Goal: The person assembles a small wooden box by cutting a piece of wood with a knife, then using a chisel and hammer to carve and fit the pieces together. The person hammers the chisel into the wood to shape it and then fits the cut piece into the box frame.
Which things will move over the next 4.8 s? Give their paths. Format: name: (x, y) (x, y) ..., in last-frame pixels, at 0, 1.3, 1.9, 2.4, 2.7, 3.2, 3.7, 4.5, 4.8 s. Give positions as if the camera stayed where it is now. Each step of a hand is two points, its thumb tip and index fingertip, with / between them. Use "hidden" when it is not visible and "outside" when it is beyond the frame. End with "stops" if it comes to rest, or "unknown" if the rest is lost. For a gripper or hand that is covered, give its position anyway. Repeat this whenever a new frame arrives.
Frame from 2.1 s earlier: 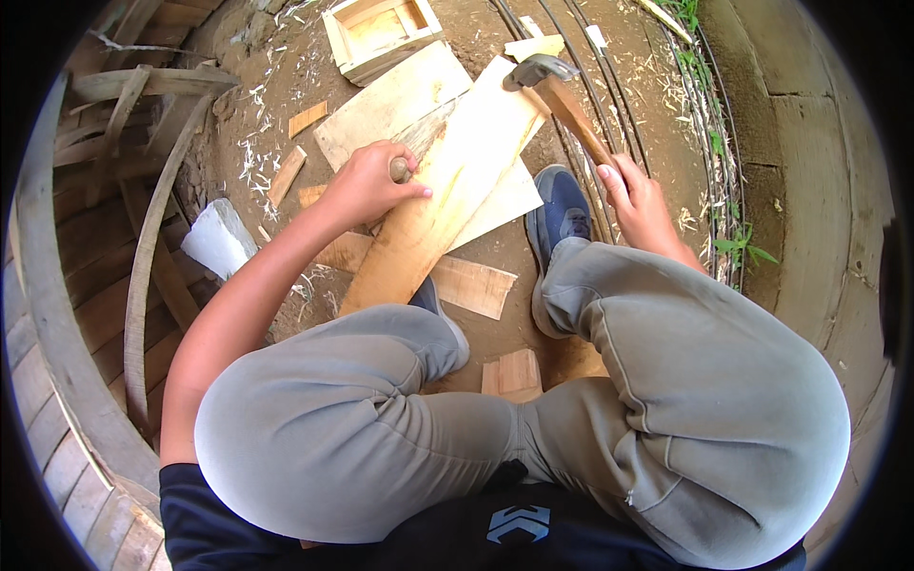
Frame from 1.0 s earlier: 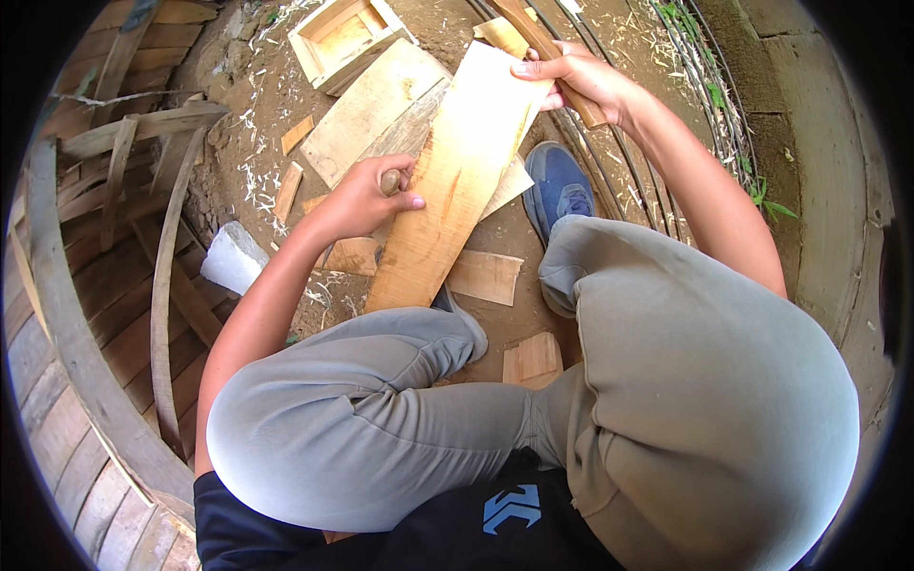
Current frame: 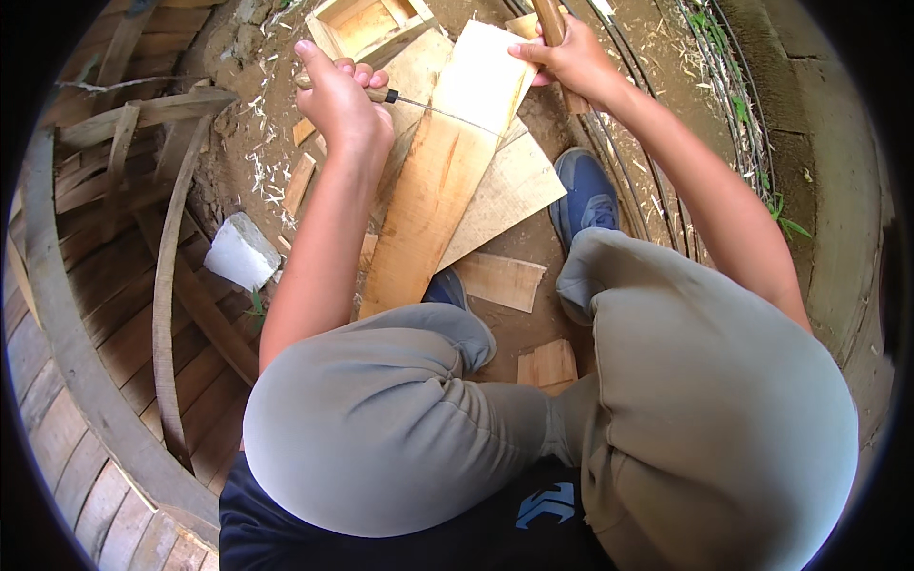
claw hammer with wooden handle: (548, 17) (554, 41) (548, 41) (595, 24) (579, 128) (600, 137) (569, 134) (591, 89) (545, 115)
knife with wooden handle: (397, 97) (401, 94) (388, 92) (402, 95) (424, 105) (423, 106) (425, 115) (424, 95) (419, 94)
left hand: (298, 45)/(330, 61) (308, 36)/(337, 60) (295, 38)/(321, 60) (311, 32)/(338, 57) (347, 29)/(367, 57) (350, 28)/(361, 40) (341, 34)/(354, 38) (343, 37)/(355, 42) (342, 33)/(357, 48)
right hand: (509, 46)/(535, 36) (523, 48)/(545, 48) (516, 48)/(535, 48) (595, 61)/(599, 75) (600, 184)/(611, 167) (603, 182)/(609, 169) (593, 181)/(604, 169) (601, 154)/(614, 148) (584, 162)/(599, 155)

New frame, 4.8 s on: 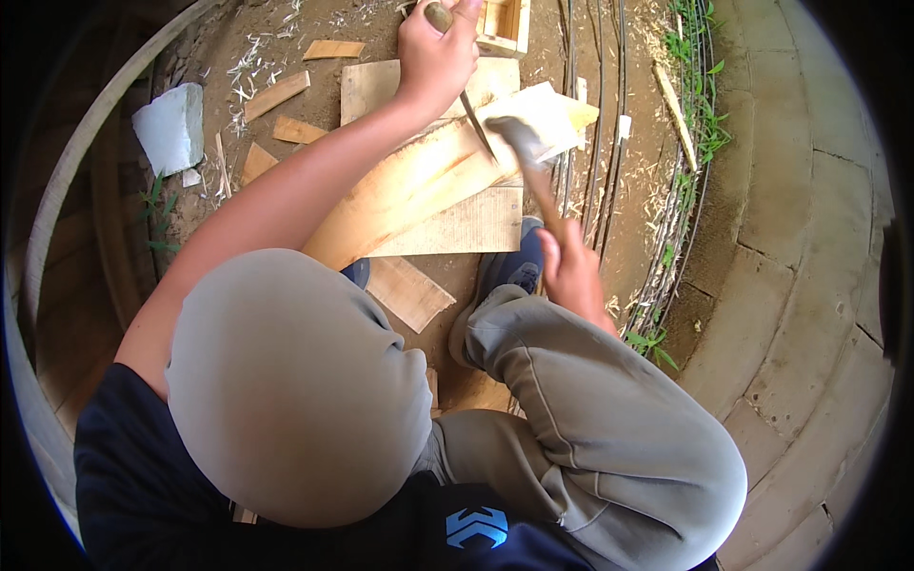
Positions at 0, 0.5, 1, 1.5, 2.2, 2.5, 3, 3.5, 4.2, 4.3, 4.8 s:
claw hammer with wooden handle: (538, 183) (574, 168) (566, 151) (567, 152) (530, 180) (527, 179) (528, 172) (528, 168) (566, 170) (565, 165) (559, 170)
knife with wooden handle: (466, 100) (467, 98) (479, 118) (459, 96) (465, 97) (461, 96) (461, 96) (467, 96) (463, 90) (464, 90) (476, 113)
left hand: (462, 7)/(457, 26) outside/(460, 23) (484, 10)/(482, 26) outside/(436, 18) outside/(452, 21) outside/(450, 23) outside/(445, 3) outside/(452, 24) outside/(446, 20) outside/(446, 22) (473, 12)/(466, 34)
right hand: (545, 235)/(559, 236) (563, 230)/(569, 232) (566, 202)/(576, 213) (567, 204)/(578, 217) (538, 232)/(553, 233) (541, 233)/(553, 227) (543, 225)/(557, 223) (546, 225)/(564, 229) (565, 230)/(579, 235) stops

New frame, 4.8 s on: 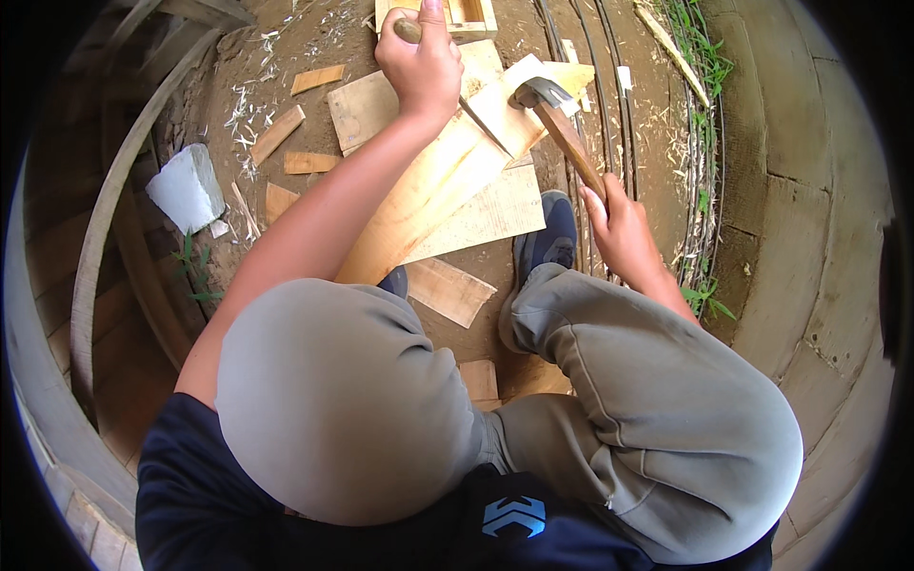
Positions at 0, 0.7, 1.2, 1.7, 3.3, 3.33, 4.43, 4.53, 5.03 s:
claw hammer with wooden handle: (566, 137) (556, 171) (558, 179) (564, 163) (509, 47) (507, 46) (578, 129) (587, 163) (569, 167)
left hand: (426, 7)/(429, 30) (408, 2)/(417, 18) (414, 7)/(425, 26) stops
right hand: (586, 192)/(601, 197) (575, 219)/(590, 210) (580, 229)/(597, 224) (588, 222)/(602, 222) (486, 127)/(529, 113) (486, 130)/(528, 112) (594, 188)/(596, 198) (597, 213)/(600, 213) (572, 217)/(582, 206)

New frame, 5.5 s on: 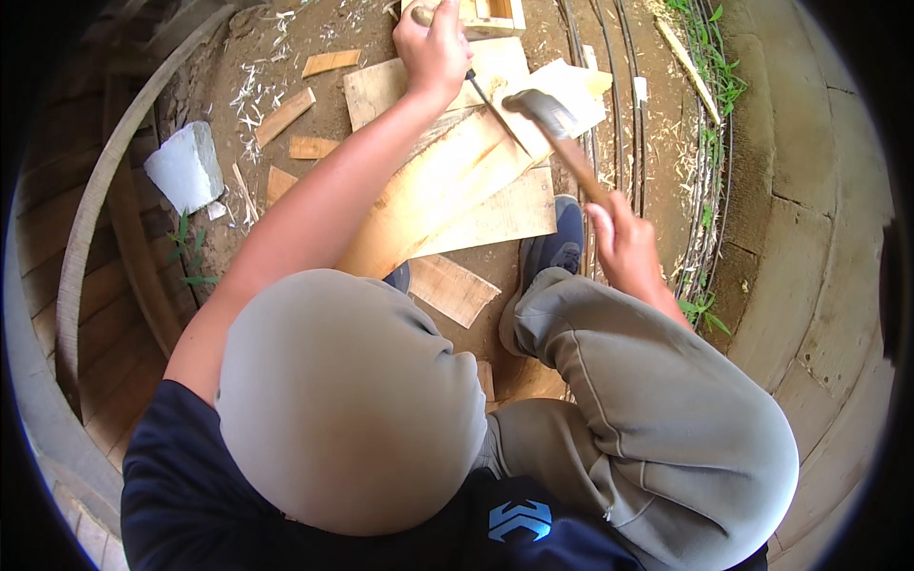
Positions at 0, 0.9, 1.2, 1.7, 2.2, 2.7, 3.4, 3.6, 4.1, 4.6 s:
claw hammer with wooden handle: (571, 154) (600, 125) (597, 135) (603, 183) (585, 189) (572, 156) (581, 132) (582, 134) (583, 173) (594, 200)
knife with wooden handle: (474, 80) (476, 76) (495, 90) (490, 86) (483, 81) (468, 71) (479, 84) stops
left hand: outside/(451, 5) outside/(446, 10) outside/(468, 17) outside/(457, 14) outside/(451, 13) outside/(448, 9) outside/(445, 17) outside/(444, 16) outside/(446, 20) (455, 5)/(453, 21)
right hand: (590, 206)/(601, 205) (609, 192)/(615, 202) (610, 187)/(618, 194) (601, 222)/(611, 219) (587, 234)/(605, 234) (591, 212)/(603, 214) (604, 188)/(605, 195) (605, 188)/(605, 194) (600, 230)/(609, 230) (595, 244)/(612, 248)

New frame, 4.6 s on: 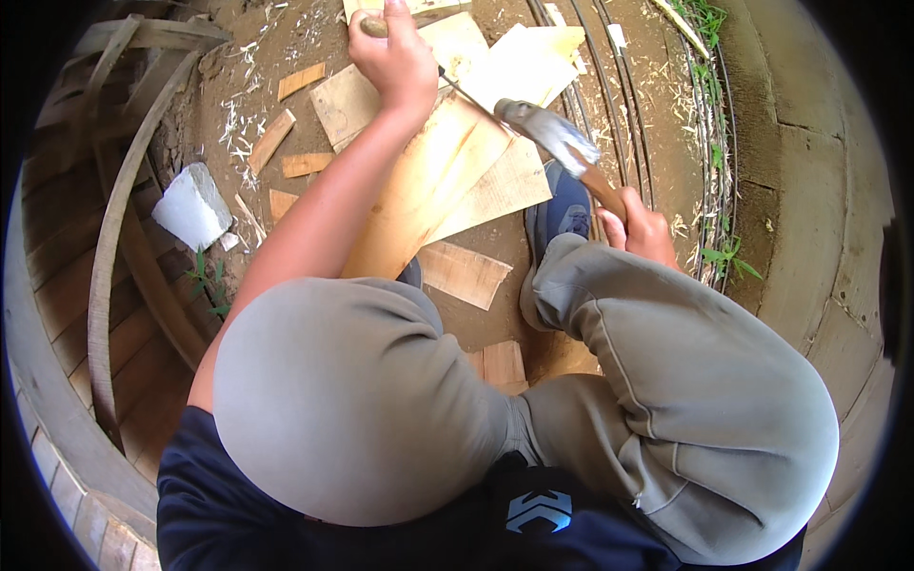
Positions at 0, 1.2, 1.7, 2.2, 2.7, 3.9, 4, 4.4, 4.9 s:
claw hammer with wooden handle: (583, 164) (623, 143) (564, 115) (556, 110) (558, 115) (579, 142) (588, 155) (595, 178) (599, 188)
knife with wooden handle: (444, 76) (452, 75) (444, 76) (447, 75) (477, 91) (464, 89) (456, 88) stops
left hand: (390, 7)/(395, 21) (400, 6)/(396, 6) outside/(395, 22) outside/(396, 13) outside/(429, 13) (412, 0)/(399, 23) outside/(402, 23) outside/(408, 24) (412, 3)/(409, 21)
right hand: (593, 209)/(613, 210) (612, 192)/(627, 191) (597, 163)/(609, 165) (589, 160)/(605, 165) (587, 162)/(600, 166) (603, 195)/(613, 195) (605, 209)/(617, 206) (605, 222)/(620, 220) (602, 224)/(621, 224)

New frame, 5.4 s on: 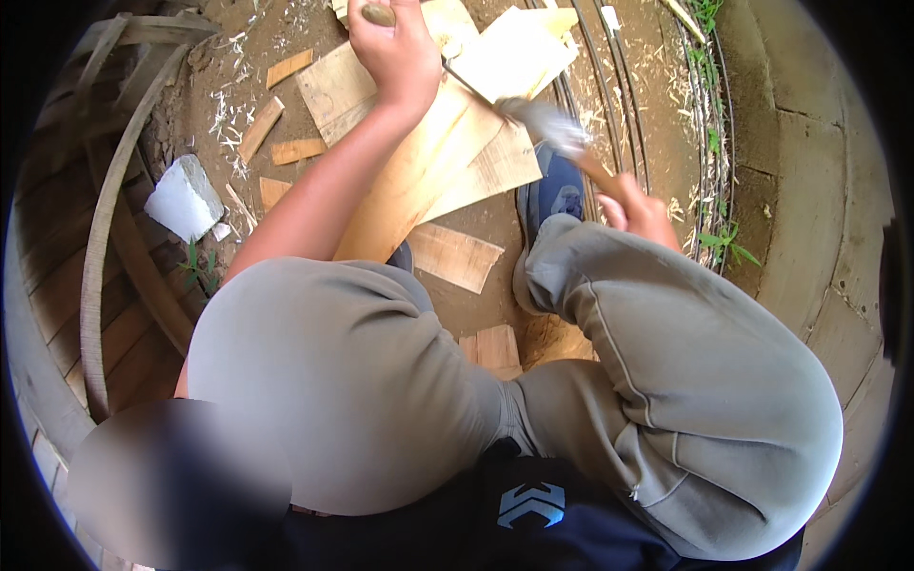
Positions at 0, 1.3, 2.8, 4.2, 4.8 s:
claw hammer with wooden handle: (581, 157) (541, 92) (570, 118) stops
knife with wooden handle: (447, 67) (439, 60) (387, 99) (355, 106) (322, 64)
long thin wooden plank: (443, 140) (443, 140) (433, 135) (394, 182) (388, 185)
small square piece of wood: hidden hidden hidden (489, 59) outside
left hand: outside/(392, 3) outside/(390, 5) (420, 114)/(407, 92) (403, 130)/(383, 121) (356, 63)/(345, 69)
right hand: (595, 203)/(614, 204) (579, 140)/(595, 147) (591, 143)/(601, 137) (477, 90)/(480, 64) outside

